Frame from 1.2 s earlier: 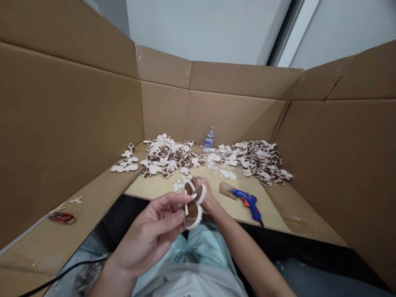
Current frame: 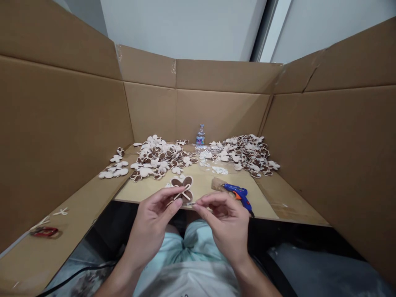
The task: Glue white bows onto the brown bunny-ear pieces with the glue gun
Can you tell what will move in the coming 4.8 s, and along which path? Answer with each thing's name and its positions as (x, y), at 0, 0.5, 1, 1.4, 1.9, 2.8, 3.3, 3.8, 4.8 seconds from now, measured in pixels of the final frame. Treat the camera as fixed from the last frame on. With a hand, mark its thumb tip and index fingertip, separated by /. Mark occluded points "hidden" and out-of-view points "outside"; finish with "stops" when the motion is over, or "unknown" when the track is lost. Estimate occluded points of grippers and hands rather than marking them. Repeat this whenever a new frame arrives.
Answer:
brown and white bunny-ear piece: (183, 191) (186, 195) (194, 206) (198, 217) (198, 227) (201, 217) (216, 214) hidden hidden
brown and white bunny-ear piece: hidden hidden hidden hidden hidden hidden hidden (158, 173) (187, 188)
small white bow: (191, 205) (192, 206) (195, 223) (195, 229) (193, 244) hidden hidden hidden hidden
left hand: (181, 200)/(182, 190) (185, 206)/(187, 198) (193, 219)/(190, 208) (192, 222)/(194, 209) (192, 238)/(194, 220) (211, 236)/(204, 216) (202, 225)/(206, 208) (163, 179)/(164, 173) (193, 192)/(190, 178)
right hand: (196, 206)/(202, 204) (195, 206)/(204, 202) (200, 224)/(205, 203) (204, 214)/(201, 203) (199, 246)/(202, 214) (212, 225)/(207, 217) (225, 209)/(224, 210) (239, 201)/(243, 202) unknown

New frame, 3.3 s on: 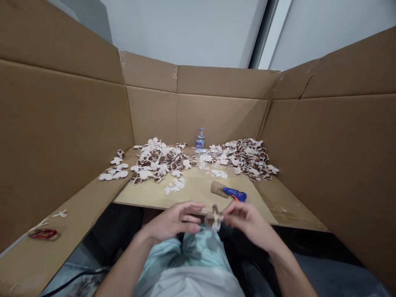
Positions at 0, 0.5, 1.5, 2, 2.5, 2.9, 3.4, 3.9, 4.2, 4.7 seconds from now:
blue hot glue gun: (238, 196) (238, 196) (238, 192) (239, 191) (247, 186) (251, 187) (253, 181) (231, 191) (231, 191) (237, 192)
brown and white bunny-ear piece: hidden (158, 175) (187, 191) (205, 189) (209, 189) (214, 194) (200, 186) (191, 189) (193, 190) (193, 191)
small brown cardboard scrap: (218, 189) (218, 189) (219, 191) (220, 191) (227, 196) stops
left hand: (201, 228)/(206, 212) (163, 182)/(164, 175) (193, 195)/(190, 181) (205, 196)/(209, 181) (206, 196)/(215, 184) (208, 201)/(218, 192) (205, 190)/(196, 186) (193, 197)/(195, 192) (194, 200)/(197, 196) (194, 202)/(196, 197)
right hand: (225, 213)/(224, 214) (239, 205)/(242, 206) unknown

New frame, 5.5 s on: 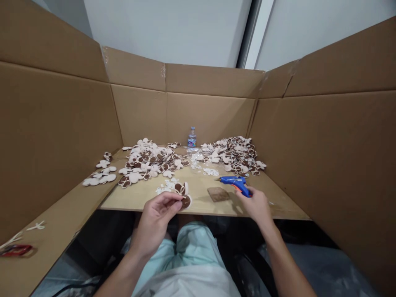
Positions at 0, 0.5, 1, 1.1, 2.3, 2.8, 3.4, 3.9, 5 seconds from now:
blue hot glue gun: (238, 182) (235, 193) stops
brown and white bunny-ear piece: (183, 195) (172, 192) (147, 182) (148, 181) (168, 187) (173, 189) (169, 187) (172, 189) (172, 193)
small white bow: hidden hidden hidden (168, 190) (178, 199) (178, 200) (187, 198) (180, 201) (177, 202)
left hand: (182, 203)/(181, 200) (169, 200)/(172, 196) (148, 188)/(151, 180) (149, 187)/(152, 180) (173, 202)/(175, 189) (175, 203)/(179, 194) (178, 209)/(176, 189) (177, 206)/(177, 192) (178, 206)/(174, 200)
right hand: (237, 190)/(239, 194) (234, 196)/(242, 198) (172, 195)/(172, 190) (166, 192)/(167, 188) (180, 200)/(182, 200) (181, 201)/(185, 202) (190, 202)/(185, 199) (181, 203)/(184, 203) (178, 214)/(185, 195)

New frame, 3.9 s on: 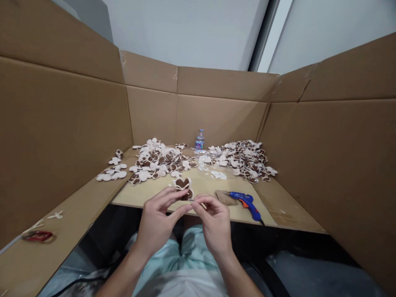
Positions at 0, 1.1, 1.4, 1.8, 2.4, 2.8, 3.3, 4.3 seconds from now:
brown and white bunny-ear piece: (184, 188) (184, 192) (179, 190) (181, 196) (186, 220) (170, 190) (126, 170) hidden
small white bow: (191, 201) (189, 201) (184, 199) (183, 205) (183, 238) hidden hidden hidden
left hand: (189, 206)/(189, 192) (190, 206)/(186, 200) (185, 201)/(176, 200) (182, 206)/(177, 201) (187, 231)/(180, 227) (169, 197)/(164, 194) (161, 179)/(151, 188) (241, 217)/(246, 218)
right hand: (192, 203)/(195, 203) (190, 214)/(197, 195) (257, 188)/(250, 205) (247, 188)/(244, 204) (224, 218)/(216, 219) (226, 219)/(217, 218) (225, 214)/(220, 215) unknown

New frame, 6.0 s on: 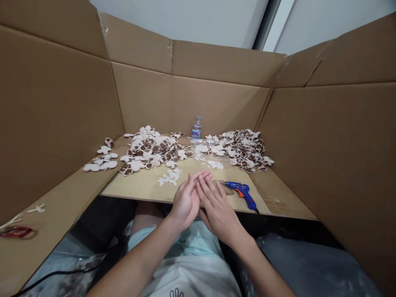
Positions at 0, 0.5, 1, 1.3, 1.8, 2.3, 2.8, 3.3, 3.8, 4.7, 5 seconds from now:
left hand: (195, 175)/(205, 171) (195, 170)/(199, 168) (207, 176)/(212, 172) (186, 168)/(205, 160) unknown
right hand: (202, 205)/(194, 184) (205, 205)/(194, 193) (214, 182)/(218, 161) (182, 187)/(185, 162) (171, 188)/(174, 157) (174, 191)/(173, 157) (188, 165)/(186, 145) (196, 156)/(195, 147) (191, 182)/(190, 174) (222, 173)/(196, 173) (232, 176)/(194, 169)

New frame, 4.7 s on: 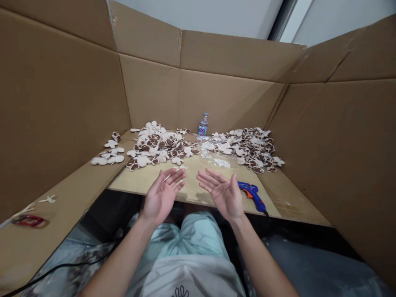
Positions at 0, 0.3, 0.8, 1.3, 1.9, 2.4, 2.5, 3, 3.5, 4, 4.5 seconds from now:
blue hot glue gun: (251, 191) (251, 191) (251, 191) (251, 191) (249, 189) (253, 180) (254, 179) (254, 175) (242, 188) (239, 191) (242, 193)
brown and white bunny-ear piece: hidden hidden hidden hidden (152, 160) (161, 160) (169, 164) (182, 179) (187, 188) (190, 186) (190, 187)
left hand: (164, 170)/(175, 170) (182, 181)/(191, 178) (209, 192)/(210, 184) (151, 163)/(182, 162) (157, 163)/(155, 158) (164, 161)/(160, 155) (171, 168)/(167, 162) (190, 186)/(181, 173) (192, 189)/(184, 175) (193, 187)/(189, 175) (191, 187)/(189, 174)
right hand: (234, 172)/(206, 171) (245, 176)/(204, 167) (231, 180)/(198, 176) (226, 192)/(228, 175) (251, 196)/(251, 199) (251, 187)/(249, 187) (252, 187)/(250, 186) (243, 183)/(247, 181) (237, 198)/(241, 190) (237, 200)/(239, 197) (240, 201)/(242, 200)

